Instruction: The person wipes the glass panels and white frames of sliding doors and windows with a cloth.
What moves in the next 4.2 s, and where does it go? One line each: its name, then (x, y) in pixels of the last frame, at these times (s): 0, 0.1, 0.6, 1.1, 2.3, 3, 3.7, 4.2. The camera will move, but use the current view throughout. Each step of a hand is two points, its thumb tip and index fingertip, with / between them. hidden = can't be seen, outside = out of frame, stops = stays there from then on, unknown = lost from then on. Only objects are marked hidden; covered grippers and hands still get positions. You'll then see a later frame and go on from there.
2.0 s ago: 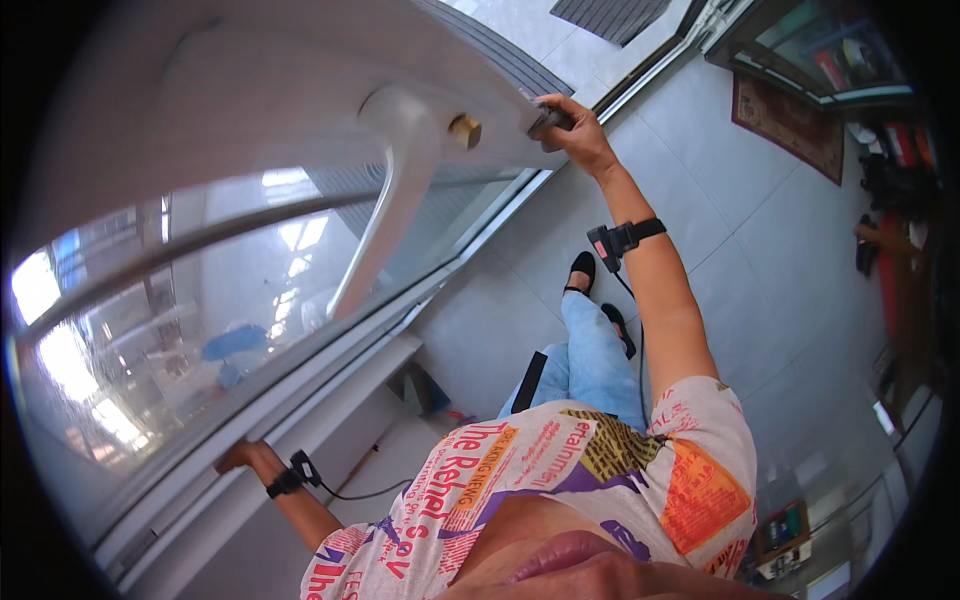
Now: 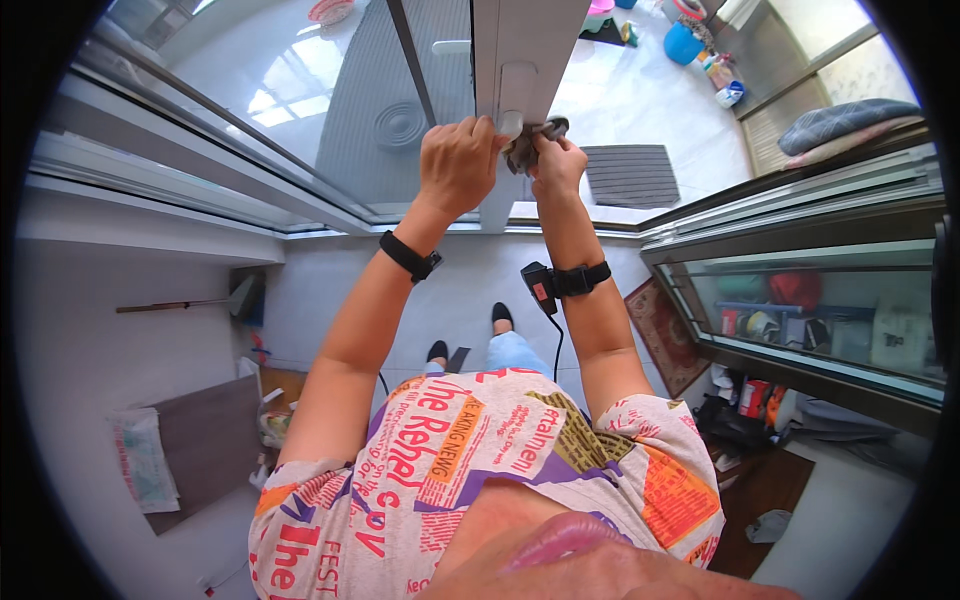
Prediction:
grey cleaning cloth: (528, 144) (532, 132) (529, 11) hidden hidden (456, 166) (226, 389) hidden
framed glass door with white handles: (435, 90) (432, 91) (418, 103) (387, 65) (394, 49) (229, 95) (214, 223) (187, 255)
left hand: (502, 131)/(485, 137) (503, 130)/(487, 137) (510, 131)/(493, 139) (495, 149)/(482, 156) (499, 190)/(483, 196) (411, 243)/(392, 251) (404, 344)/(373, 339) (392, 387)/(343, 360)
right hand: (535, 129)/(534, 127) (540, 117)/(543, 117) outside unknown

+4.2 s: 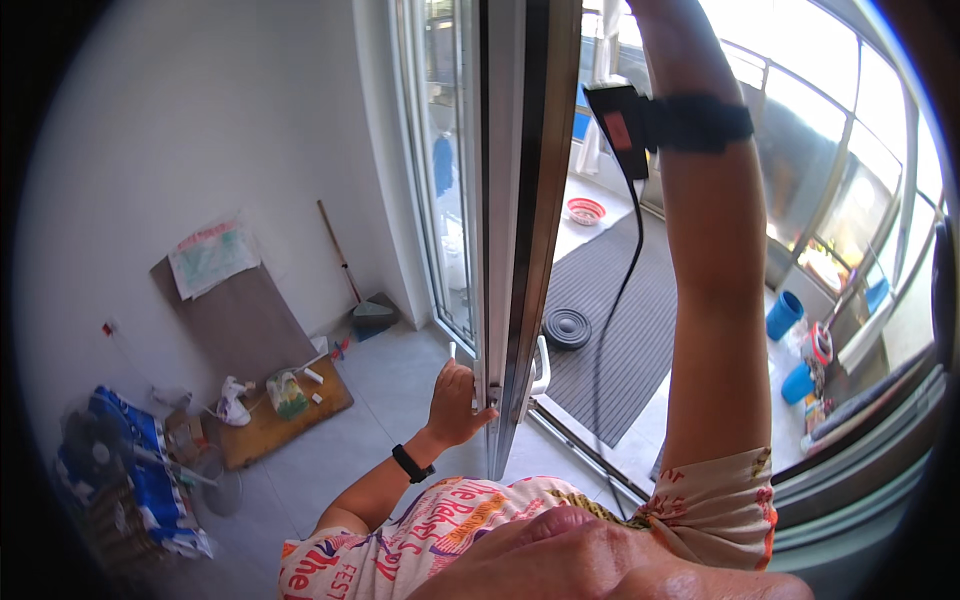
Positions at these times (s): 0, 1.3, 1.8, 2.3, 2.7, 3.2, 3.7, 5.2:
grey cleaning cloth: hidden outside (416, 172) (440, 311) (452, 369) (492, 383) (492, 406) (492, 415)
framed glass door with white handles: (502, 240) (452, 191) (470, 240) (449, 332) (453, 396) (454, 409) (449, 412) (467, 418)
left hand: (504, 412)/(483, 379) (461, 382)/(445, 369) (460, 401)/(449, 378) (415, 380)/(435, 356) (426, 365)/(435, 346) (429, 368)/(431, 343) (428, 365)/(441, 368) (435, 370)/(440, 358)

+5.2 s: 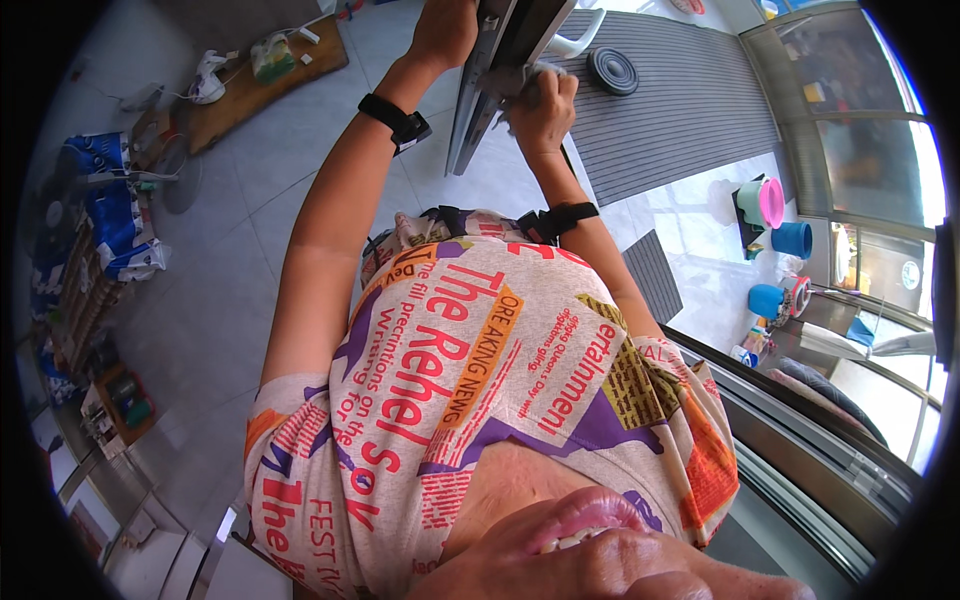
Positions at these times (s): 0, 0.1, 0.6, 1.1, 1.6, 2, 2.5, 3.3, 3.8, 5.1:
grey cleaning cloth: (525, 82) (517, 89) (539, 78) (583, 91) (573, 77) (554, 90) (529, 110) (543, 92) (532, 106) (531, 154)
framed glass door with white handles: (495, 67) (490, 64) (504, 68) (515, 84) (497, 102) (515, 111) (533, 91) (524, 119) (531, 81) (579, 4)
left hand: outside outside (497, 13)/(503, 6) (497, 20)/(506, 10) (499, 11)/(507, 2) (521, 17)/(535, 11) (518, 30)/(523, 14) (527, 31)/(538, 10) (508, 25)/(523, 3) (530, 77)/(549, 37)
right hand: (524, 85)/(536, 78) (528, 84)/(542, 77) (555, 65)/(570, 70) (598, 58)/(600, 59) (643, 56)/(630, 55) (633, 36)/(665, 14) (547, 103)/(558, 100) (559, 88)/(573, 89) (537, 108)/(550, 107) (523, 165)/(547, 146)

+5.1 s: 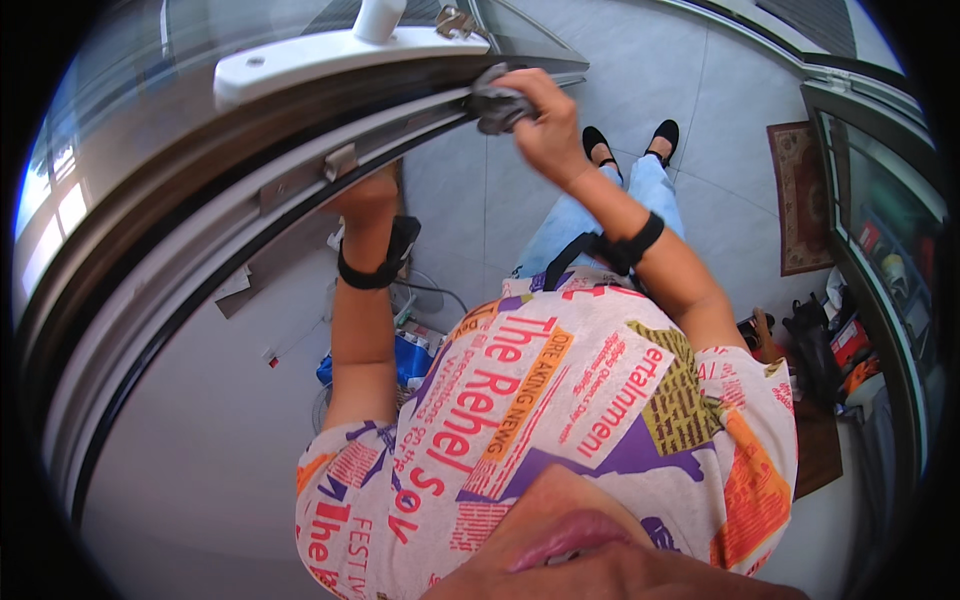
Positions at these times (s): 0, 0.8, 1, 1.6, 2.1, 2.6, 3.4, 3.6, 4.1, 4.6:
grey cleaning cloth: (498, 100) (443, 102) (467, 72) (508, 70) (427, 119) (495, 58) (355, 31) (490, 33) (495, 47) (506, 34)
framed glass door with white handles: (270, 97) (229, 101) (241, 90) (206, 158) (215, 124) (189, 105) (155, 17) (172, 19) (226, 54) (220, 52)
left hand: (365, 137)/(318, 116) (288, 253)/(234, 283) (280, 273)/(225, 305) (211, 363)/(158, 408) (141, 403)/(97, 444) unknown
right hand: (512, 109)/(491, 81) (463, 109)/(449, 82) (472, 89)/(451, 57) (525, 71)/(516, 49) (442, 147)/(419, 101) (485, 68)/(487, 30) (362, 78)/(318, 46) (488, 69)/(462, 27) (483, 66)/(483, 41) (529, 53)/(532, 21)

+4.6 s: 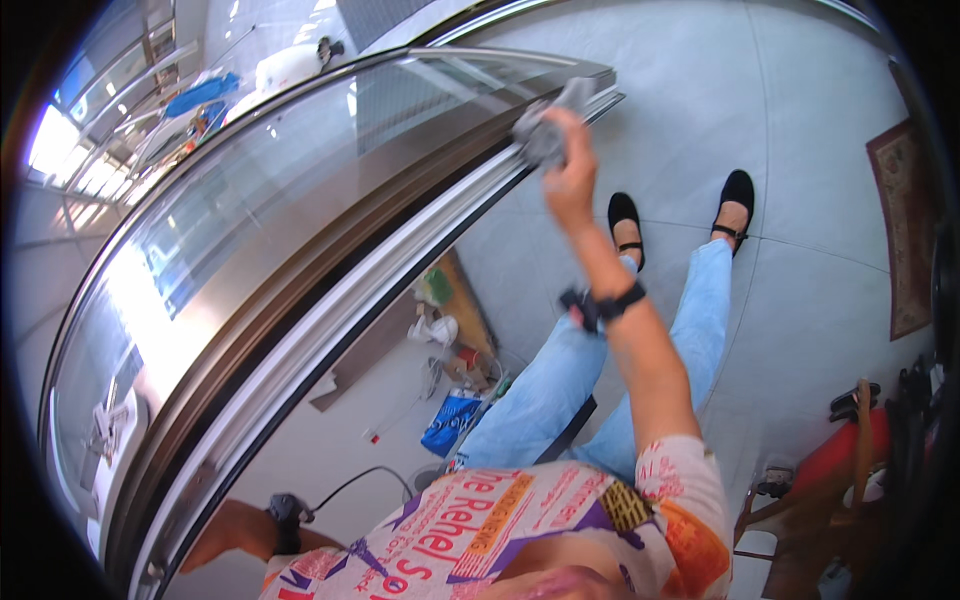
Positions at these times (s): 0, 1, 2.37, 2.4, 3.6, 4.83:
grey cleaning cloth: (546, 129) (634, 73) (561, 117) (562, 116) (567, 134) (392, 247)
framed glass door with white handles: (278, 217) (341, 141) (306, 161) (305, 158) (301, 185) (311, 196)
left hand: (146, 522)/(120, 509) (100, 492)/(83, 466) (106, 493)/(86, 463) (106, 494)/(87, 464) (142, 503)/(119, 478) (205, 469)/(184, 432)
right hand: (576, 143)/(567, 108) (633, 74)/(636, 61) (570, 160)/(558, 124) (571, 162)/(554, 130) (585, 159)/(570, 140) (437, 290)/(382, 267)

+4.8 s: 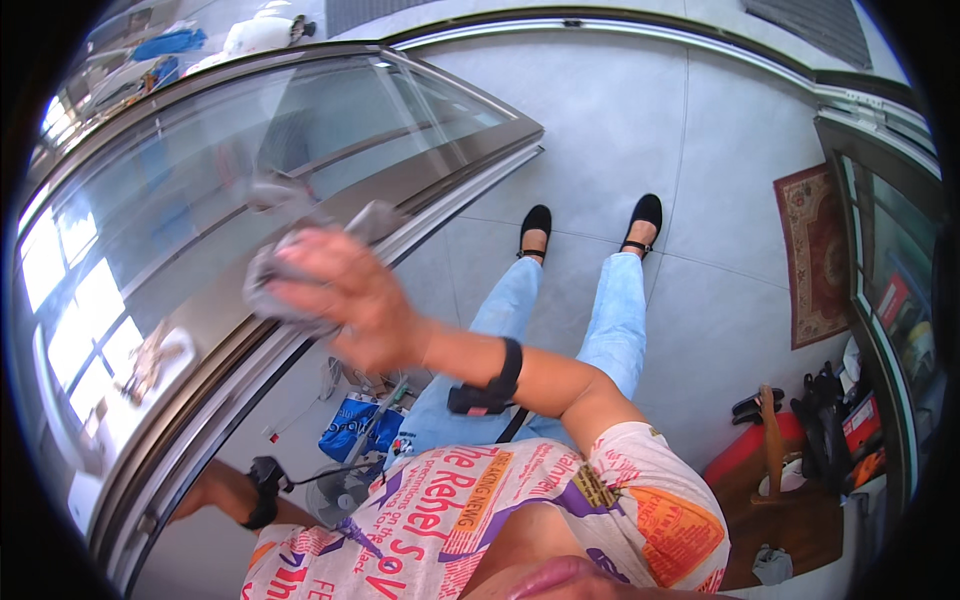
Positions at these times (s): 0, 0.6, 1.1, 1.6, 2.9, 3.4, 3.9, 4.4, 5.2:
grey cleaning cloth: (300, 262) (569, 194) (572, 161) (156, 404) (207, 339) hidden (373, 56) (409, 32) (410, 186)
framed glass door with white handles: (218, 202) (196, 227) (154, 359) (160, 335) (126, 307) (142, 305) (186, 230) (193, 217) (158, 160)
left hand: (135, 508)/(106, 467) (316, 311)/(302, 305) (235, 394)/(218, 411) (223, 334)/(219, 372) (247, 305)/(229, 342) (247, 302)/(224, 352) (222, 303)/(206, 319) (193, 334)/(195, 335) (166, 265)/(162, 258)
right hand: (342, 307)/(291, 284) (561, 185)/(550, 168) (569, 157)/(547, 145) (177, 397)/(156, 416) (224, 336)/(225, 352) unknown

